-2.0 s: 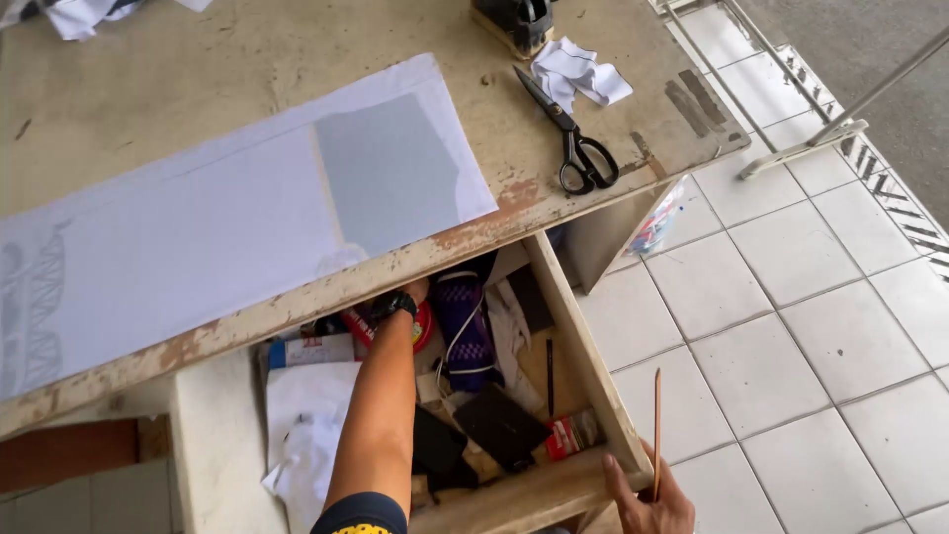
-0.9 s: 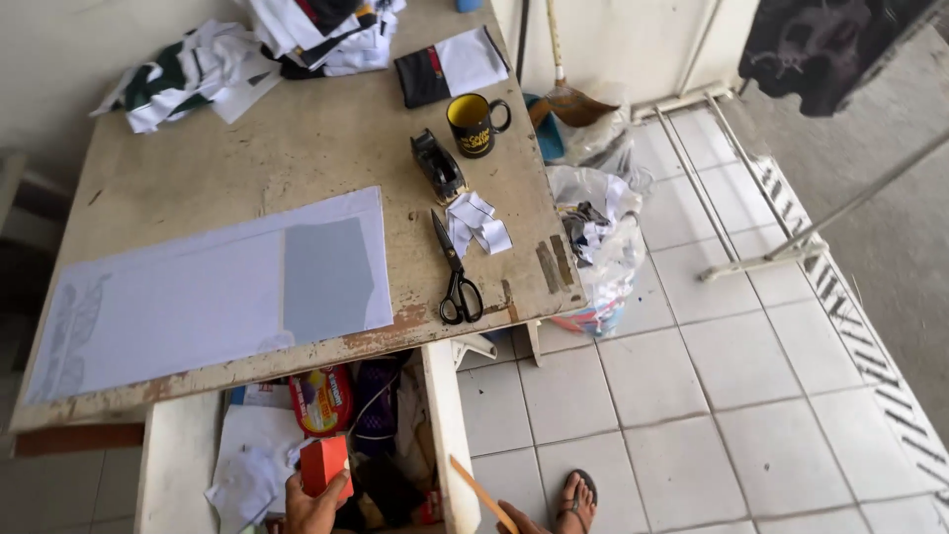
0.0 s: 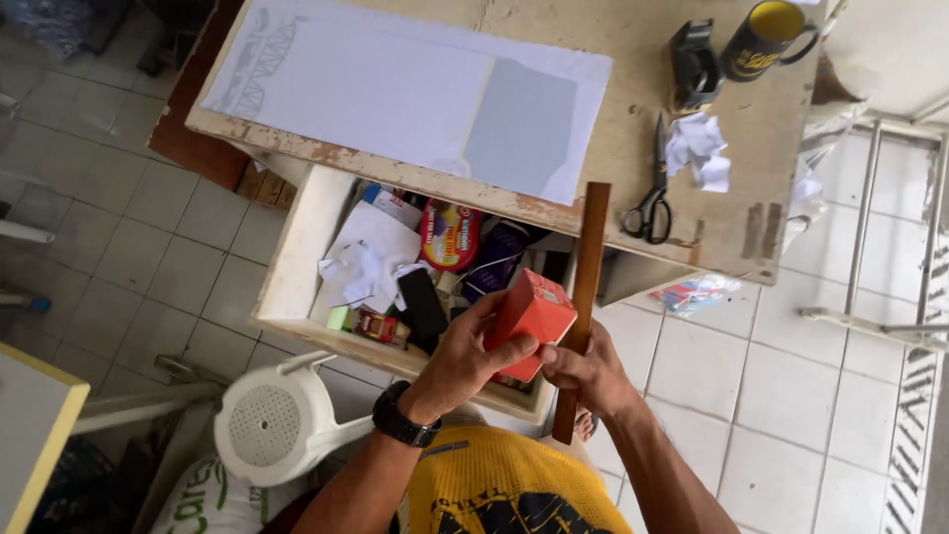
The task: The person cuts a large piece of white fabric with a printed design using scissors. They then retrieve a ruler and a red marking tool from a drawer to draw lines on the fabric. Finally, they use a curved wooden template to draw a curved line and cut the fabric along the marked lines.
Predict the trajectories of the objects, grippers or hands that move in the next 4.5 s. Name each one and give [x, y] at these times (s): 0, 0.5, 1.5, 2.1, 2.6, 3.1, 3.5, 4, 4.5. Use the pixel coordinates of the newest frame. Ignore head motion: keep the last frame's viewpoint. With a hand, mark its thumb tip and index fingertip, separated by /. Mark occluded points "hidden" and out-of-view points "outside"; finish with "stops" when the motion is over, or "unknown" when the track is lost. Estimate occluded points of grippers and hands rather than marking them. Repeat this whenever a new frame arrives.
wooden ruler: [581, 311] [480, 262] [496, 297] [504, 305] [534, 297] [538, 337] [549, 340] [516, 340] [513, 341]
red box lid: [529, 320] [386, 259] hidden hidden [418, 327] [427, 327] [434, 309] [428, 323] [433, 317]
cream cardboard chalk box base: hidden [454, 274] [468, 294] [477, 294] [510, 307] [516, 343] [521, 345] [481, 340] [478, 328]
left hand: [541, 346]/[533, 295] [395, 264]/[378, 238] [447, 268]/[458, 254] [446, 308]/[446, 296] [427, 305]/[418, 314] [444, 337]/[402, 314] [444, 321]/[424, 313] [423, 327]/[443, 298] [428, 322]/[424, 279]
right hand: [540, 350]/[540, 331] [485, 269]/[446, 261] [494, 296]/[468, 303] [500, 301]/[477, 301] [536, 303]/[508, 299] [532, 348]/[504, 323] [540, 353]/[519, 358] [483, 339]/[480, 329] [483, 328]/[479, 316]

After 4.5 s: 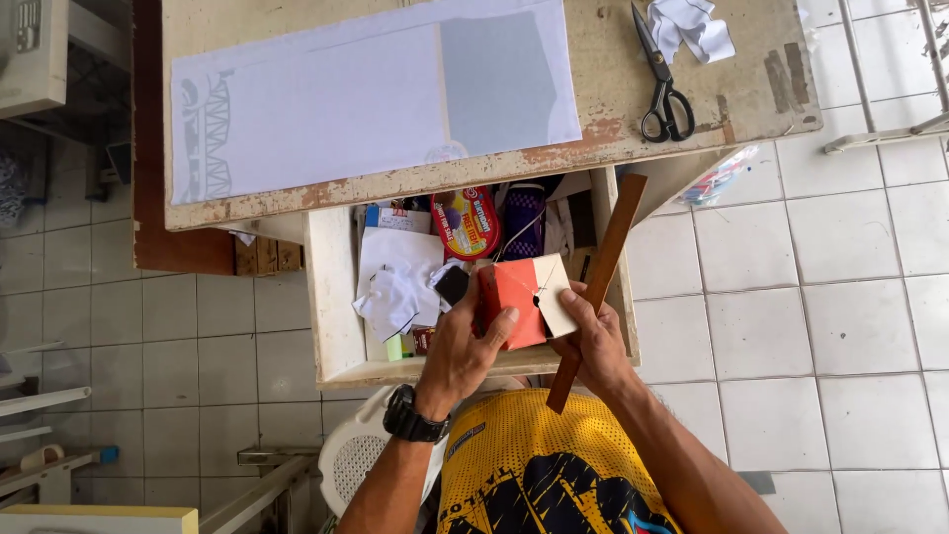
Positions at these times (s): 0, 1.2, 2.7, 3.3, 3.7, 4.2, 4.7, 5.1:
wooden ruler: [596, 292] [608, 304] [513, 96] [534, 28] [537, 60] [543, 69] stops
red box lid: [515, 303] [549, 304] hidden hidden hidden hidden hidden hidden
red tailor's chalk: hidden hidden hidden hidden [624, 119] [631, 140] [600, 60] [553, 5]
left hand: [518, 310]/[484, 270] [572, 304]/[557, 319] [516, 68]/[508, 82] [588, 27]/[567, 66] [552, 96]/[523, 34] [553, 109]/[543, 37] stops
right hand: [562, 293]/[548, 283] [595, 308]/[595, 342] [509, 162]/[519, 153] [546, 122]/[550, 94] [617, 110]/[628, 115] [622, 140]/[633, 139] [595, 70]/[604, 65] [551, 12]/outside

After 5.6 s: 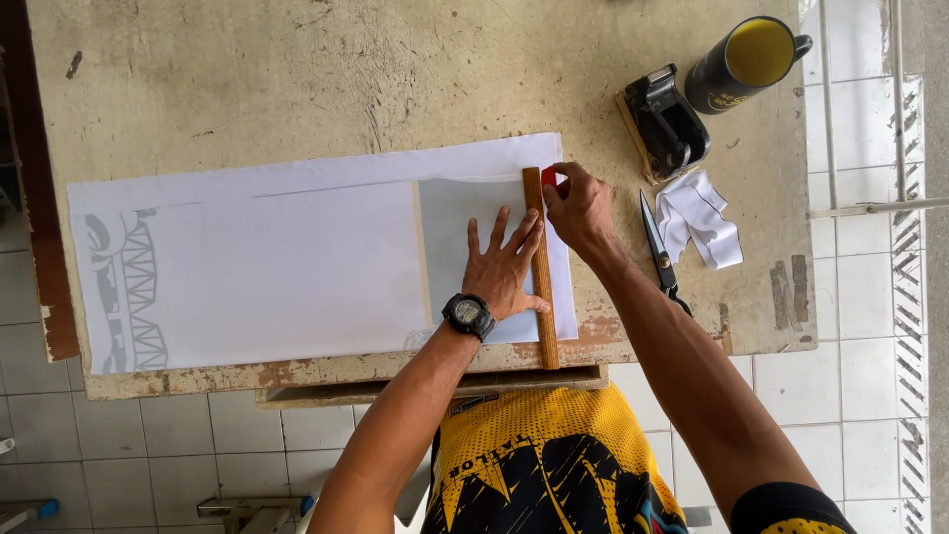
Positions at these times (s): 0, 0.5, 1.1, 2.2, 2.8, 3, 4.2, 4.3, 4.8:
wooden ruler: [540, 268] [540, 268] [541, 271] [532, 360] [552, 377] [550, 377] [558, 396] stops
red tailor's chalk: [549, 177] [547, 181] [607, 390] hidden hidden hidden [610, 462] [619, 427] [558, 293]
left hand: [551, 313]/[542, 225] [552, 314]/[541, 227] [551, 315]/[541, 228] [551, 331]/[542, 320] [533, 321]/[537, 294] [540, 328]/[538, 291] [546, 340]/[537, 300] stops
right hand: [548, 188]/[552, 169] [548, 189]/[552, 172] [606, 356]/[594, 362] [587, 396]/[608, 392] [543, 443]/[562, 436] [538, 444]/[558, 436] [617, 447]/[629, 427] [607, 434]/[634, 404] [569, 296]/[558, 288]

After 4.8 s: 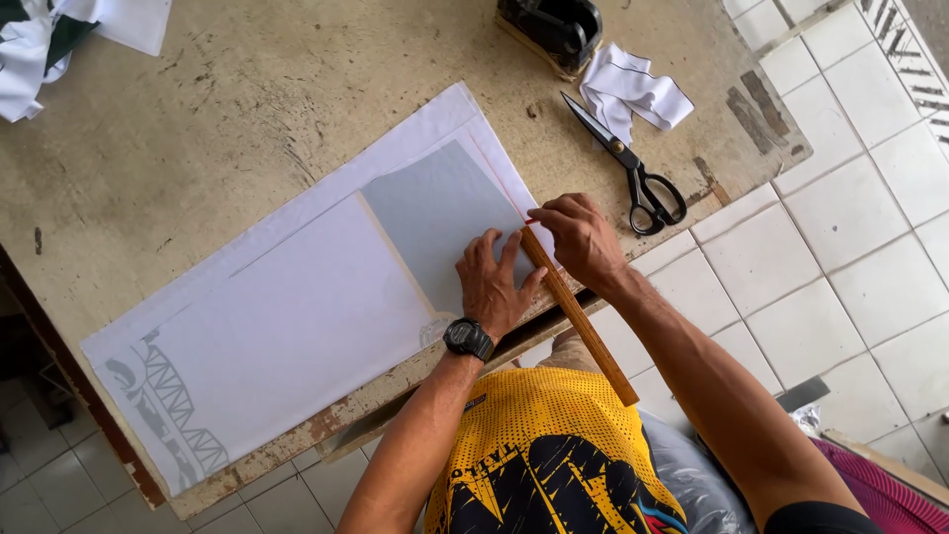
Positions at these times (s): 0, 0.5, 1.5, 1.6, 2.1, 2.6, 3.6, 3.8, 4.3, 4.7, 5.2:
wooden ruler: [578, 314] [576, 315] [577, 314] [575, 314] [569, 322] [441, 191] [412, 180] [413, 181] [402, 183] stops
red tailor's chalk: [531, 221] hidden hidden [629, 215] hidden hidden hidden hidden [440, 136] [332, 207] [317, 223]
left hand: [545, 267]/[517, 234] [547, 266]/[518, 236] [547, 266]/[518, 235] [546, 265]/[516, 236] [507, 263]/[498, 236] [356, 237]/[338, 244] [446, 195]/[408, 172] [447, 196]/[410, 173] [440, 201]/[413, 178] [432, 205]/[398, 182] [435, 207]/[408, 182]
right hand: [543, 219]/[529, 216] [551, 217]/[530, 219] [589, 189]/[552, 190] [634, 221]/[611, 212] [626, 370]/[617, 369] [532, 126]/[546, 136] [494, 126]/[505, 124] [492, 128]/[503, 125] [429, 152]/[432, 138] [341, 202]/[334, 199] [329, 216]/[323, 218]

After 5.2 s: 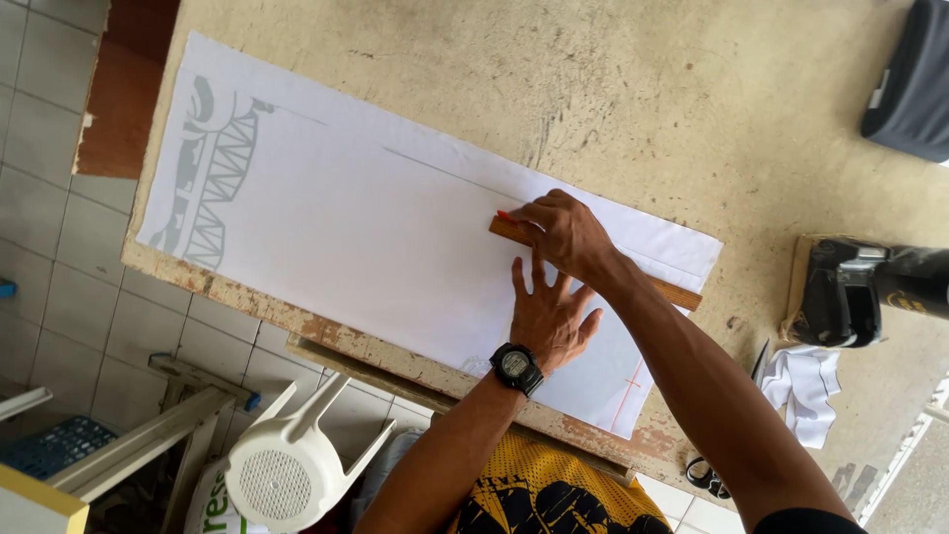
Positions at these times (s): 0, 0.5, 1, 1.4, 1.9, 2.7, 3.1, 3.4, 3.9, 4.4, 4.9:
wooden ruler: [595, 263] [601, 265] [593, 262] [623, 244] [624, 246] [540, 257] [569, 293] [573, 234] [566, 234] [564, 233] [572, 236]
red tailor's chalk: [506, 217] [882, 303] [692, 340] [680, 290] hidden hidden hidden [624, 415] [551, 411] [560, 344] [527, 241]
left hand: [595, 308]/[600, 271] [605, 308]/[608, 268] [624, 277]/[629, 271] [670, 258]/[671, 239] [671, 266]/[674, 240] [520, 210]/[518, 203] [573, 309]/[589, 294] [575, 238]/[592, 231] [560, 237]/[588, 229] [567, 239]/[564, 226] [568, 245]/[570, 231]
right hand: [521, 225]/[514, 219] [890, 319]/[931, 296] [696, 351]/[704, 338] [672, 300]/[685, 284] [682, 322]/[682, 310] [599, 358]/[632, 349] [662, 357]/[658, 353] [605, 421]/[616, 377] [563, 414]/[557, 400] [554, 353]/[564, 347] [517, 254]/[532, 238]

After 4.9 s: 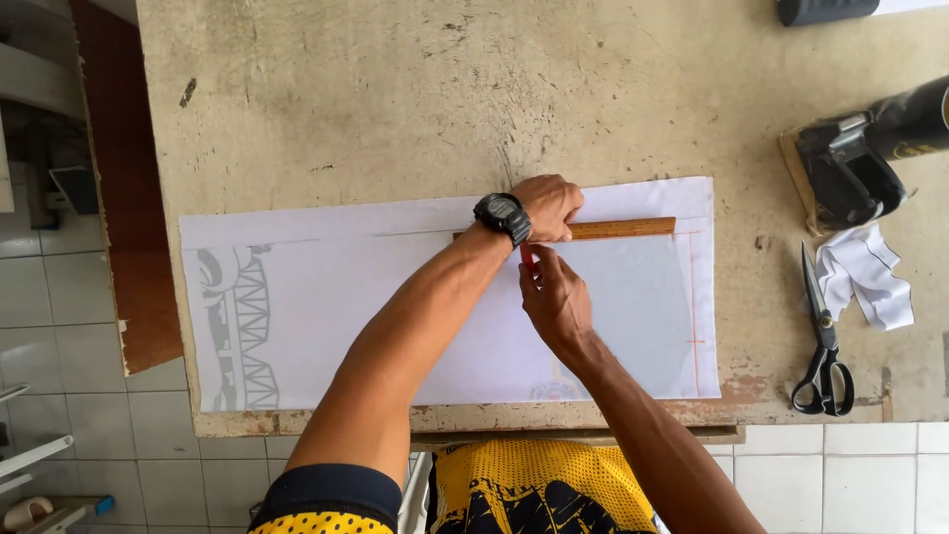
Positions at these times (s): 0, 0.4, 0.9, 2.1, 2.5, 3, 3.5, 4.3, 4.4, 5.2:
wooden ruler: [565, 231] [565, 233] [529, 190] [493, 229] [491, 229] [491, 231] [494, 230] [658, 305] [674, 309] [678, 308]
red tailor's chalk: [526, 255] [517, 262] hidden [548, 278] [512, 225] [577, 338] [647, 460] [787, 468] [785, 467] [780, 439]
left hand: [566, 241]/[561, 228] [569, 241]/[564, 226] [525, 237]/[523, 196] [504, 284]/[496, 202] [500, 286]/[497, 204] [500, 288]/[498, 203] [494, 256]/[487, 244] [672, 339]/[647, 251] [686, 343]/[666, 256] [684, 337]/[670, 250]
right hand: [523, 270]/[530, 250] [512, 266]/[516, 258] [506, 263]/[507, 259] [549, 286]/[558, 281] [511, 239]/[522, 219] [504, 293]/[510, 293] [655, 474]/[651, 446] [797, 482]/[790, 453] [796, 483]/[787, 454] [798, 455]/[789, 427]

